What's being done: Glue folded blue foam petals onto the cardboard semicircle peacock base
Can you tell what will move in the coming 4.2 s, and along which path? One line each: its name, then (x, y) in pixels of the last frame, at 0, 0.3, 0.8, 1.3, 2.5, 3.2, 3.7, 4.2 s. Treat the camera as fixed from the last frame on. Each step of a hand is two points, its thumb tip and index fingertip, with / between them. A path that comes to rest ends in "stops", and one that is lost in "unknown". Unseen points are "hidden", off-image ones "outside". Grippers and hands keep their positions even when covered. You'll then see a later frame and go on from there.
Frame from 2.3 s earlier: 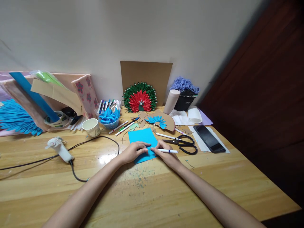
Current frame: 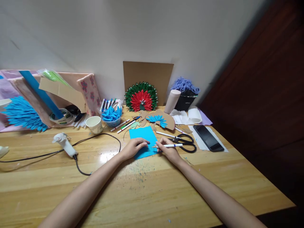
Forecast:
white marker pen with blue band: (171, 146) (167, 147) (167, 147) (168, 145) (167, 154) (161, 144) stops
left hand: (147, 143)/(149, 148) (147, 144)/(149, 148) (148, 144)/(150, 148) (148, 144)/(150, 147) (145, 140)/(146, 145) (145, 139)/(147, 142) (145, 139)/(147, 144) (145, 140)/(147, 144)
right hand: (156, 143)/(159, 147) (154, 144)/(156, 147) (155, 142)/(158, 149) (157, 141)/(160, 149) (153, 149)/(153, 148) (148, 142)/(153, 147) (148, 143)/(154, 148) (147, 148)/(154, 152)

